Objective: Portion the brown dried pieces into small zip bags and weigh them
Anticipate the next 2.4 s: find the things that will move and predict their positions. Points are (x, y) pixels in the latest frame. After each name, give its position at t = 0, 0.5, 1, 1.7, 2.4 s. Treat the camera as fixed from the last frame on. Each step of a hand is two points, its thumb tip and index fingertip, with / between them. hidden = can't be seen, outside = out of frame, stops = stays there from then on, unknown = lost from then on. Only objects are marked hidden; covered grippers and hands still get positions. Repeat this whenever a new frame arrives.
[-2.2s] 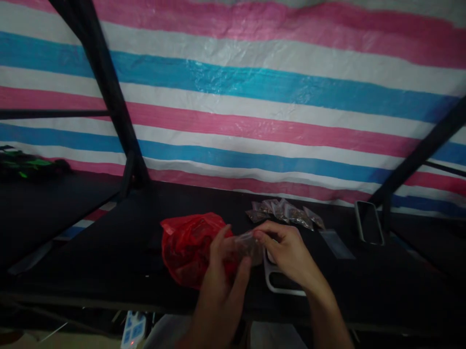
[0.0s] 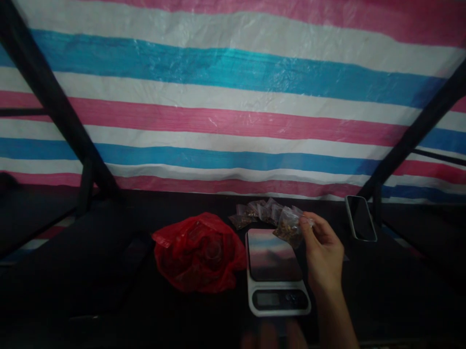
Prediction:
small clear zip bag: (290, 227) (291, 229) (267, 237) (239, 260) (247, 259)
right hand: (300, 217)/(300, 215) (299, 217)/(300, 216) (276, 222)/(281, 216) (241, 242)/(245, 233) (242, 244)/(246, 229)

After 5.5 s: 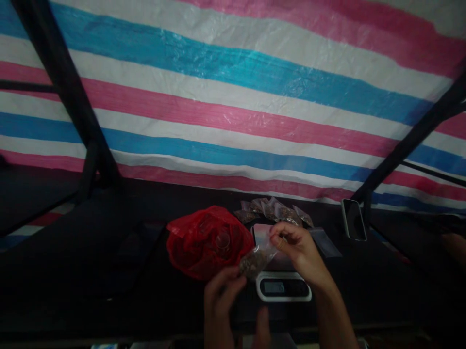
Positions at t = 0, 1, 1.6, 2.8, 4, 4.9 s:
red plastic bag: (208, 241) (209, 243) (193, 237) (215, 236) (205, 241) (199, 247)
small clear zip bag: (259, 257) (295, 219) (300, 223) stops
right hand: (267, 234)/(269, 240) (297, 210)/(298, 209) (246, 243)/(233, 230) (251, 233)/(234, 234) (218, 262)/(209, 264) (206, 254)/(202, 245)

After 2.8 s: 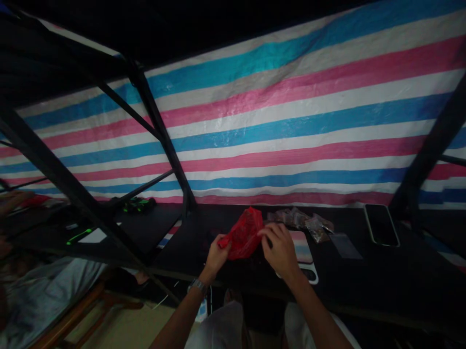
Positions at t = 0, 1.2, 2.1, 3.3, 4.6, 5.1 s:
red plastic bag: (243, 235) (242, 238) (240, 242) (251, 239) (252, 248) (252, 252)
right hand: (264, 234)/(255, 234) (248, 249)/(245, 250) (244, 247)/(242, 242) (332, 254)/(334, 249) (260, 252)/(254, 246) (269, 255)/(258, 253)

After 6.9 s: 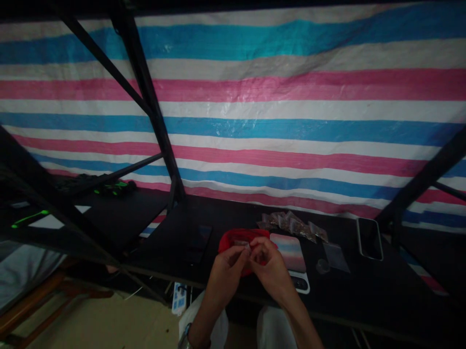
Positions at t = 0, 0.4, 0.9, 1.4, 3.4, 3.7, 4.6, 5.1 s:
small clear zip bag: (245, 248) (255, 249) (252, 235) (248, 236) (328, 251) stops
small clear zip bag: (318, 233) (318, 233) (318, 233) (318, 233) (318, 233) (310, 227) (242, 231) (239, 235)
left hand: (253, 249)/(255, 253) (256, 248)/(259, 257) (245, 230)/(249, 236) (231, 238)/(240, 230) (225, 234)/(230, 237) (226, 235)/(232, 238) (253, 237)/(254, 245) (249, 242)/(250, 249)
right hand: (242, 255)/(250, 246) (254, 252)/(259, 242) (261, 234)/(261, 230) (255, 235)/(256, 230) (315, 228)/(316, 228) (303, 221)/(307, 218) (250, 244)/(256, 237) (251, 240)/(255, 239)

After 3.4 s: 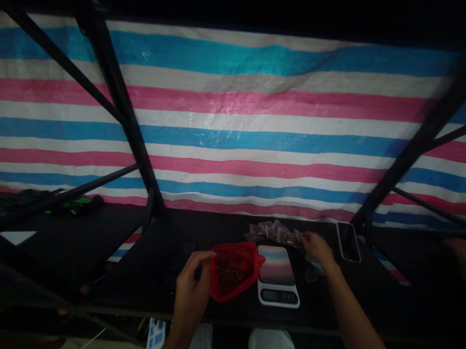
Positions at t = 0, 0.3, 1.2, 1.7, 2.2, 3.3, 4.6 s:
small clear zip bag: (301, 238) (297, 239) (228, 259) (225, 263) (229, 265) (232, 253) (222, 256)
left hand: (210, 256)/(215, 258) (211, 257)/(218, 258) (241, 256)/(242, 265) (237, 261)/(238, 269) (234, 270)/(237, 273) (222, 259)/(230, 249) (217, 257)/(223, 253)
right hand: (301, 237)/(302, 237) (290, 230)/(293, 227) (237, 266)/(244, 255) (239, 260)/(243, 257) (241, 263)/(242, 265) (240, 255)/(238, 249) (238, 257)/(235, 255)

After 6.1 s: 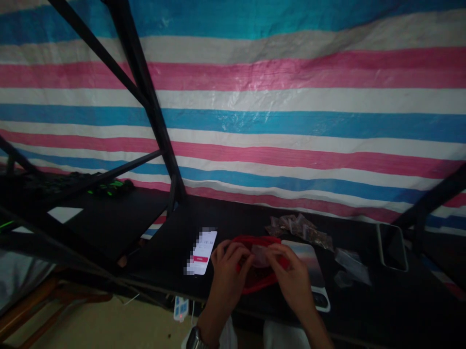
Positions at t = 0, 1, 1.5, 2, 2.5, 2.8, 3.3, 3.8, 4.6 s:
small clear zip bag: (260, 256) hidden hidden hidden (352, 261) stops
small clear zip bag: hidden (305, 229) (306, 230) (303, 226) (272, 253) (259, 248) (258, 261) (260, 257) (257, 249)
left hand: (245, 254)/(250, 256) (230, 259)/(233, 260) (262, 254)/(268, 256) (259, 255)/(265, 259) (273, 246)/(274, 254) (267, 251)/(265, 258) (262, 262)/(259, 273) (257, 257)/(257, 266) (234, 258)/(241, 253)
right hand: (269, 249)/(269, 248) (310, 232)/(307, 224) (307, 226)/(302, 219) (305, 228)/(298, 224) (276, 244)/(265, 240) (263, 255)/(259, 252) (260, 264)/(260, 273) (270, 252)/(265, 250) (263, 246)/(258, 237)

